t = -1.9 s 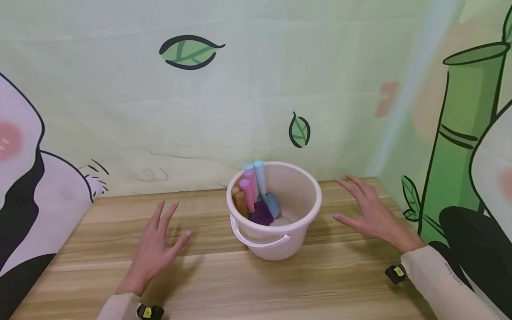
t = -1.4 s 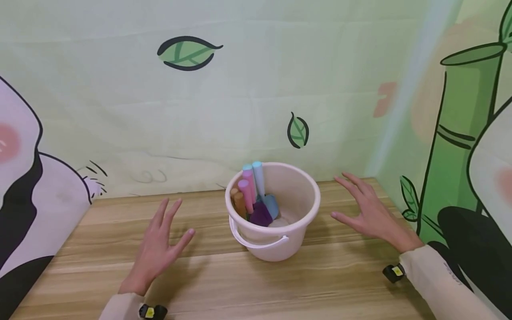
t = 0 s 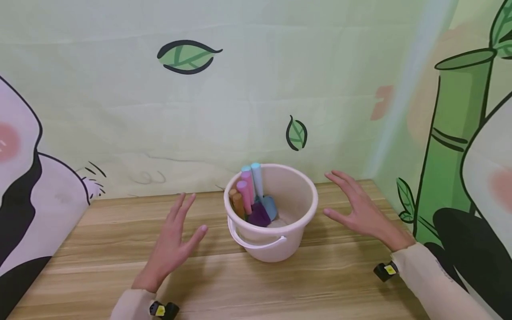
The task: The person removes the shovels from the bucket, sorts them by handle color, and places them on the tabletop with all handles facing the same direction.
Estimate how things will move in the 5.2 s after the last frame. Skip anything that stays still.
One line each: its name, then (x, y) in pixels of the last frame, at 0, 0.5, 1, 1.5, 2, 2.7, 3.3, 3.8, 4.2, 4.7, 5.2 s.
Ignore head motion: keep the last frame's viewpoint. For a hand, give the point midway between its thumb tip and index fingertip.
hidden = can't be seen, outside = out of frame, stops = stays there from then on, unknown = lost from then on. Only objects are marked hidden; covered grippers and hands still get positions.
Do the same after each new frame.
pale pink plastic bucket: (270, 213) (270, 213) (270, 213) (270, 213) (272, 213) (272, 214) (272, 213) (271, 212) (267, 213) (258, 214) (247, 215)
light blue toy shovel: (262, 195) (262, 195) (262, 195) (262, 195) (262, 195) (262, 195) (262, 195) (262, 194) (259, 194) (249, 195) (239, 197)
left hand: (203, 206) (209, 204) (217, 200) (226, 198) (230, 197) (231, 197) (231, 197) (231, 197) (227, 197) (218, 198) (208, 200)
right hand: (318, 190) (312, 189) (305, 189) (304, 190) (302, 190) (302, 190) (303, 189) (301, 189) (298, 189) (288, 190) (279, 191)

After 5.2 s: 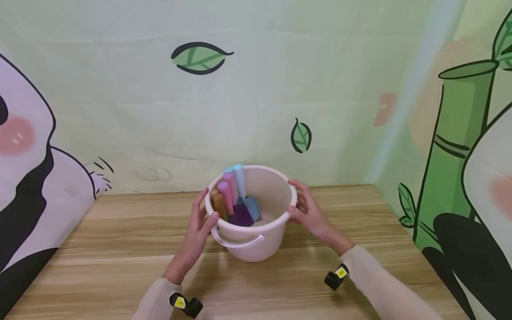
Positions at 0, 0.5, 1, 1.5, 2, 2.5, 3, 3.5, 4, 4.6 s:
pale pink plastic bucket: (251, 214) (235, 215) (216, 217) (198, 220) (178, 224) (160, 228) (146, 230) stops
light blue toy shovel: (244, 196) (229, 196) (213, 198) (196, 201) (178, 206) (163, 209) (152, 211) stops
left hand: (214, 198) (197, 199) (179, 203) (160, 206) (138, 212) (119, 216) (106, 218) stops
right hand: (283, 191) (267, 191) (251, 192) (235, 193) (216, 196) (200, 199) (188, 202) (187, 202) (188, 200) (188, 188)

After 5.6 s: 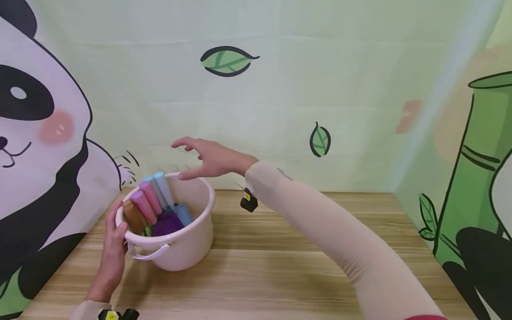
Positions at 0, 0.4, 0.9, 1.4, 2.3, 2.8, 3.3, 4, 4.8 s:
light blue toy shovel: (172, 204) (172, 204) (172, 204) (172, 204) (171, 204) (172, 202) (174, 198) (175, 188) (176, 171)
right hand: (179, 162) (166, 168) (155, 170) (156, 175) (160, 177) (164, 173) (167, 169) (170, 160) (172, 142)

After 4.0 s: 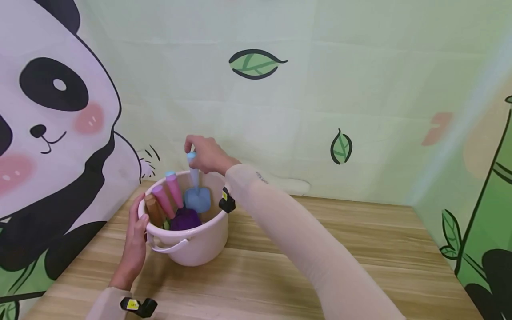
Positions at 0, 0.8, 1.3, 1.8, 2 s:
light blue toy shovel: (196, 185) (199, 169) (203, 160) (215, 142) (221, 137)
right hand: (193, 158) (197, 140) (204, 130) (216, 112) (224, 105)

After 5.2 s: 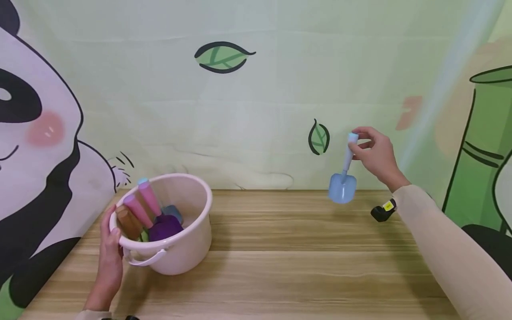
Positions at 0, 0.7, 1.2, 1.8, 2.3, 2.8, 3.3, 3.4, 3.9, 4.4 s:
light blue toy shovel: (346, 170) (372, 187) (375, 201) (376, 215) (377, 225) (379, 232) (379, 234) stops
right hand: (339, 139) (362, 154) (364, 166) (358, 180) (357, 188) (358, 195) (356, 198) (356, 199) (355, 201) (353, 203)

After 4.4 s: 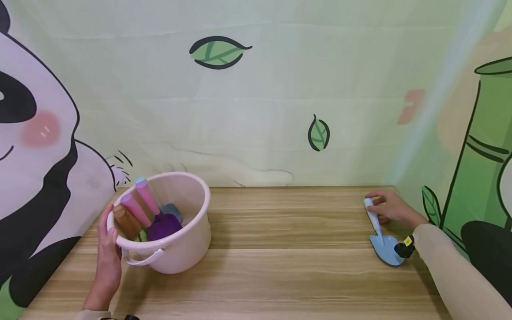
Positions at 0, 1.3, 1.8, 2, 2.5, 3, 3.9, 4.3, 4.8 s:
right hand: (354, 199) (357, 196) (357, 190) (355, 188) (351, 183) (344, 178) (331, 169) (323, 166) (308, 160)

